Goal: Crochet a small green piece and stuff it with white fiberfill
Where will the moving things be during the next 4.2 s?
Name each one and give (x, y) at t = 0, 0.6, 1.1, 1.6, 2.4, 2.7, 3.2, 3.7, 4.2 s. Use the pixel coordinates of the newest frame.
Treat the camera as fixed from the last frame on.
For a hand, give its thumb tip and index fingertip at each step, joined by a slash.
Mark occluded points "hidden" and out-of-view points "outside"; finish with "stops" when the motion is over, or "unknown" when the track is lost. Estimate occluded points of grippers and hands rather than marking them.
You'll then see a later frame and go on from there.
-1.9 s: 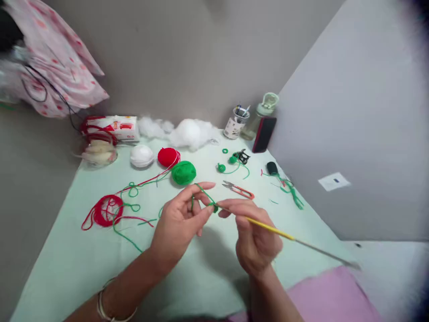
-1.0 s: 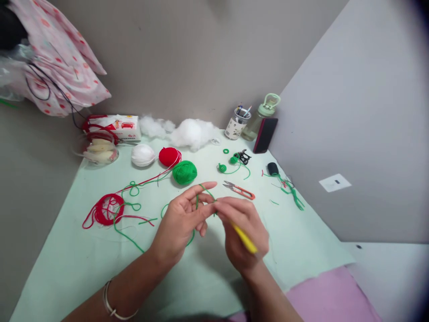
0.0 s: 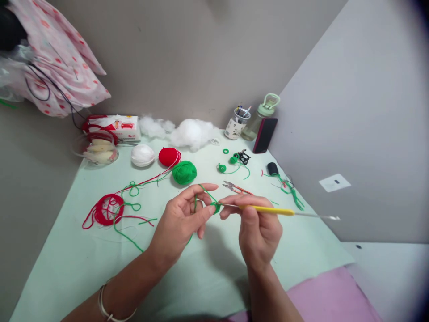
yellow-handled crochet hook: (269, 210) (267, 206) (270, 212) (258, 206) (249, 249) (270, 207) (263, 224) (256, 199) (266, 207)
small green crochet piece: (216, 207) (214, 205) (210, 201) (218, 206) stops
right hand: (248, 205)/(235, 202) (247, 201)/(234, 199) (242, 202)/(233, 198) (237, 202)/(228, 200) (227, 217)/(216, 211) (250, 203)/(237, 202) (234, 208)/(226, 201) (244, 196)/(233, 199) (247, 204)/(234, 203)

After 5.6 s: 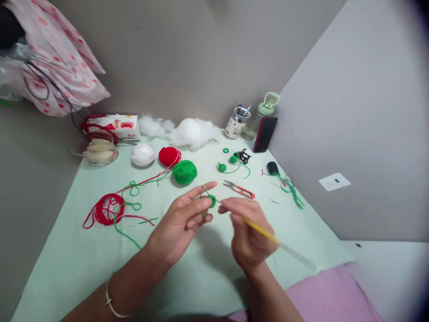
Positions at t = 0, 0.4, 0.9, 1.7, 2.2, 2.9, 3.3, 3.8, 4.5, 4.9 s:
yellow-handled crochet hook: (259, 229) (255, 217) (271, 197) (266, 208) (268, 210) (270, 217) (269, 217) (270, 218) (263, 199) (246, 195)
small green crochet piece: (212, 201) (221, 207) (199, 190) (211, 201) (211, 203) (212, 203) (211, 203) (212, 203) (217, 214) (224, 211)
left hand: (217, 197)/(218, 185) (224, 206)/(221, 185) (204, 187)/(204, 175) (214, 195)/(212, 194) (214, 194)/(213, 196) (212, 195)/(214, 199) (212, 194)/(213, 198) (213, 193)/(213, 197) (218, 208)/(216, 212) (228, 211)/(219, 200)
right hand: (232, 213)/(225, 205) (229, 204)/(221, 200) (260, 191)/(251, 191) (242, 202)/(236, 200) (243, 203)/(235, 201) (242, 205)/(233, 203) (242, 207)/(233, 203) (241, 208)/(233, 206) (244, 197)/(236, 202) (240, 193)/(232, 199)

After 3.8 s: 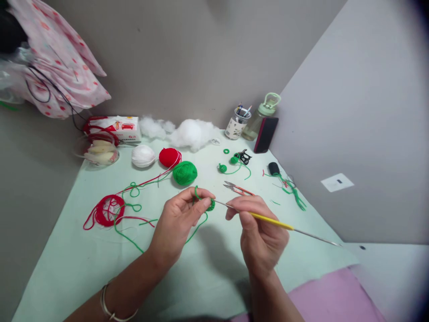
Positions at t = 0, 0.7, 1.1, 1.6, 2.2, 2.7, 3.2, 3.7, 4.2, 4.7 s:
yellow-handled crochet hook: (270, 220) (263, 201) (245, 197) (262, 210) (265, 211) (269, 211) (259, 215) (261, 207) (269, 205) (241, 260)
small green crochet piece: (211, 205) (217, 216) (223, 213) (219, 209) (218, 208) (214, 206) (222, 214) (220, 208) stops
left hand: (212, 195)/(212, 199) (218, 209)/(215, 214) (228, 213)/(219, 202) (222, 207)/(218, 195) (222, 204)/(217, 194) (218, 200)/(216, 197) (226, 207)/(219, 183) (223, 206)/(212, 177) (220, 206)/(213, 180) (226, 207)/(221, 187)
right hand: (241, 210)/(232, 208) (244, 199)/(236, 204) (240, 195)/(231, 201) (238, 203)/(231, 201) (239, 200)/(232, 198) (244, 201)/(237, 200) (233, 208)/(223, 207) (237, 204)/(232, 203) (250, 202)/(239, 205) (222, 222)/(216, 216)

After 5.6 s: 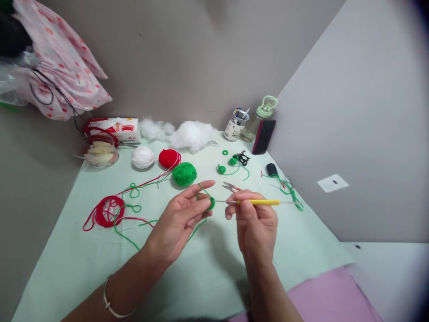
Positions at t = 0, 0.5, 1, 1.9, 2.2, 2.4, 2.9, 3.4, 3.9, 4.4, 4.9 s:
yellow-handled crochet hook: (259, 202) (258, 200) (238, 255) (269, 211) (258, 204) (259, 199) (228, 248) (254, 221) (252, 209) (259, 199) (267, 229)
small green crochet piece: (211, 204) (219, 209) (215, 206) (210, 201) (219, 206) (217, 209) (218, 206) (218, 208) (217, 209) (217, 208) (214, 206)
left hand: (215, 198)/(216, 184) (220, 203)/(220, 187) (219, 204)/(214, 185) (214, 197)/(217, 188) (220, 204)/(220, 191) (218, 203)/(219, 192) (221, 202)/(219, 186) (222, 205)/(218, 186) (218, 203)/(219, 191) (216, 205)/(218, 193) (217, 207)/(216, 193)
right hand: (241, 199)/(234, 199) (247, 196)/(238, 200) (220, 219)/(208, 214) (242, 204)/(234, 200) (237, 199)/(227, 200) (248, 197)/(234, 201) (219, 218)/(208, 211) (226, 209)/(218, 204) (234, 202)/(225, 201) (247, 197)/(234, 200) (236, 217)/(226, 210)

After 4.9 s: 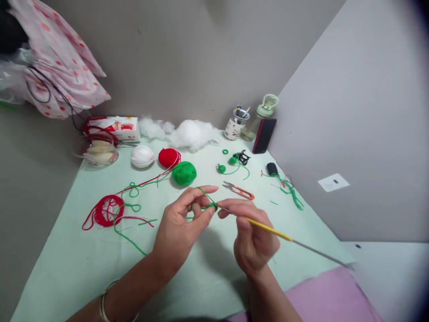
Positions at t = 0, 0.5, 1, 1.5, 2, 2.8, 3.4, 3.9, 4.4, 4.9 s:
yellow-handled crochet hook: (268, 229) (263, 213) (269, 210) (255, 206) (262, 201) (264, 212) (247, 237) (257, 209) (262, 201) (244, 258)
left hand: (217, 207)/(217, 192) (219, 202)/(217, 184) (214, 198)/(217, 187) (220, 203)/(217, 186) (218, 203)/(221, 190) (214, 199)/(216, 185) (219, 201)/(221, 188) (221, 203)/(217, 185) (217, 203)/(216, 189) (213, 200)/(211, 188)
right hand: (237, 217)/(226, 210) (239, 203)/(228, 201) (244, 202)/(236, 200) (235, 201)/(226, 200) (250, 199)/(237, 203) (247, 205)/(236, 202) (224, 212)/(218, 205) (234, 204)/(227, 200) (248, 199)/(236, 201) (219, 223)/(214, 215)

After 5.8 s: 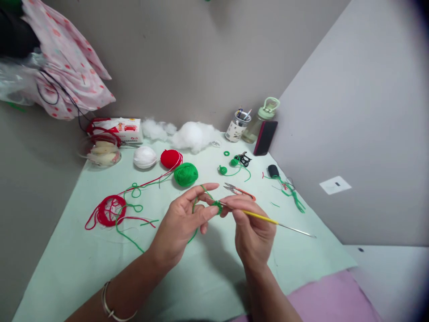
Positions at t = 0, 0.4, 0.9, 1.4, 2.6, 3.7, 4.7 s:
yellow-handled crochet hook: (259, 217) (257, 199) (252, 229) (251, 231) (262, 198) (261, 247) (265, 210)
small green crochet piece: (219, 207) (216, 214) (216, 205) (217, 206) (221, 204) (216, 204) (210, 198)
left hand: (223, 205)/(220, 187) (224, 211)/(228, 192) (220, 200)/(215, 183) (219, 198)/(220, 187) (222, 199)/(223, 186) (222, 208)/(212, 182) (216, 198)/(216, 186)
right hand: (232, 208)/(225, 205) (249, 195)/(239, 200) (224, 211)/(218, 204) (229, 208)/(221, 204) (253, 194)/(241, 200) (230, 217)/(218, 212) (241, 203)/(233, 200)

